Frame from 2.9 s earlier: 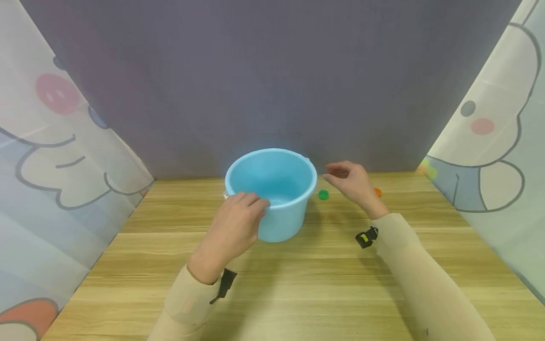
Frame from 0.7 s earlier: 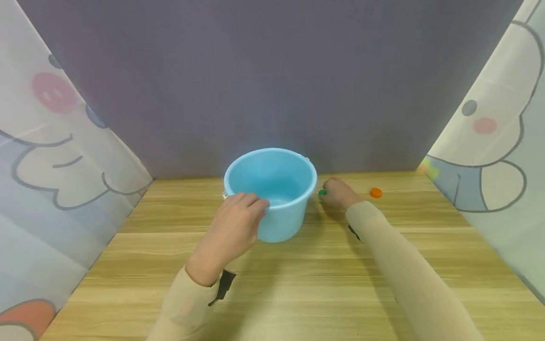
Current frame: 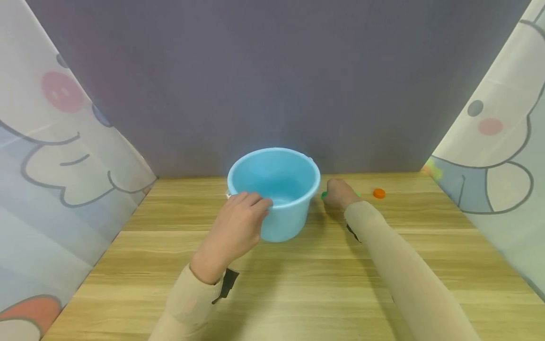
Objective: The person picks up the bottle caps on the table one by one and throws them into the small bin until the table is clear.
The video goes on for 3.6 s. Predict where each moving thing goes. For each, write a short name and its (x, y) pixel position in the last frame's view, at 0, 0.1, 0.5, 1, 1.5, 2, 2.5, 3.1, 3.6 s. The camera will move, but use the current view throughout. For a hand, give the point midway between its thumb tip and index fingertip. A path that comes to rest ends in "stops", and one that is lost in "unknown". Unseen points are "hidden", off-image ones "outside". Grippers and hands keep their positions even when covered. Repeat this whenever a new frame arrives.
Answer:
right hand: (331, 200) (331, 200) (332, 202) (329, 200) (330, 191) stops

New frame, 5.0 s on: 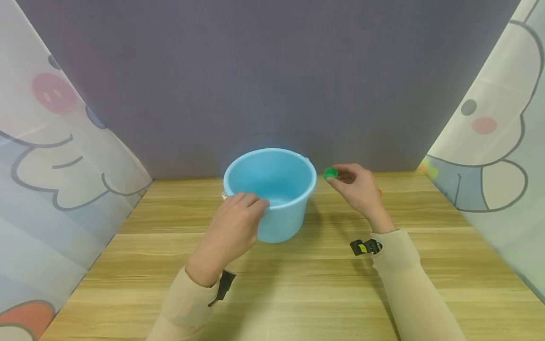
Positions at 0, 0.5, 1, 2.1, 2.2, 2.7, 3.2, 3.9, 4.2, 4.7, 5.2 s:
dark green bottle cap: hidden (329, 171) (324, 171) (314, 174) (314, 174) (312, 174) (294, 185) (268, 201) stops

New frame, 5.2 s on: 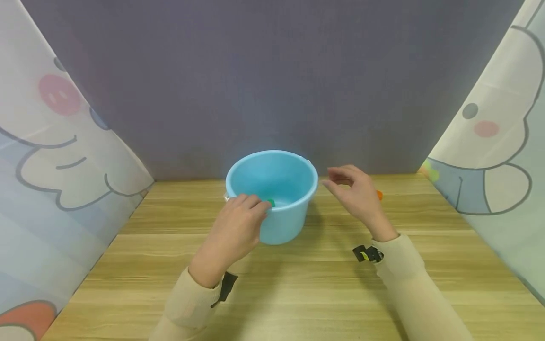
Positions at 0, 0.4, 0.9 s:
right hand: (327, 178) (333, 176) (340, 175)

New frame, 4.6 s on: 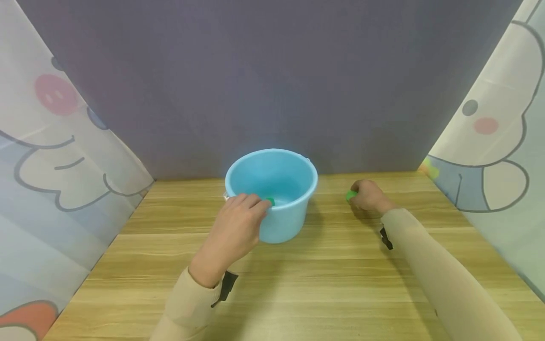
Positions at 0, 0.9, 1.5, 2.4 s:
light green bottle cap: (351, 195) (348, 188) (343, 186) (341, 180)
right hand: (355, 196) (349, 189) (345, 187) (344, 182)

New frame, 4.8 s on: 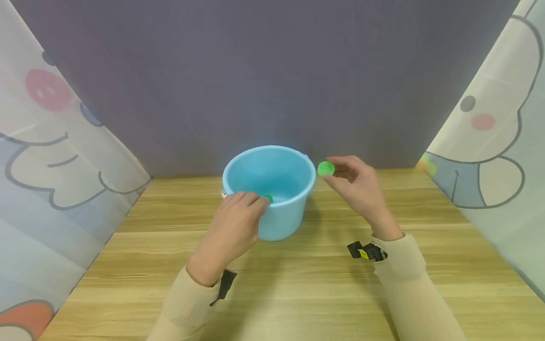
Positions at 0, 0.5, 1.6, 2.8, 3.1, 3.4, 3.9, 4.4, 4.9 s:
light green bottle cap: (326, 169) (321, 171) (307, 176) hidden hidden hidden hidden hidden hidden
right hand: (327, 169) (321, 173) (307, 177) (308, 178) (311, 176) (312, 175) (319, 171) (332, 166) (340, 166)

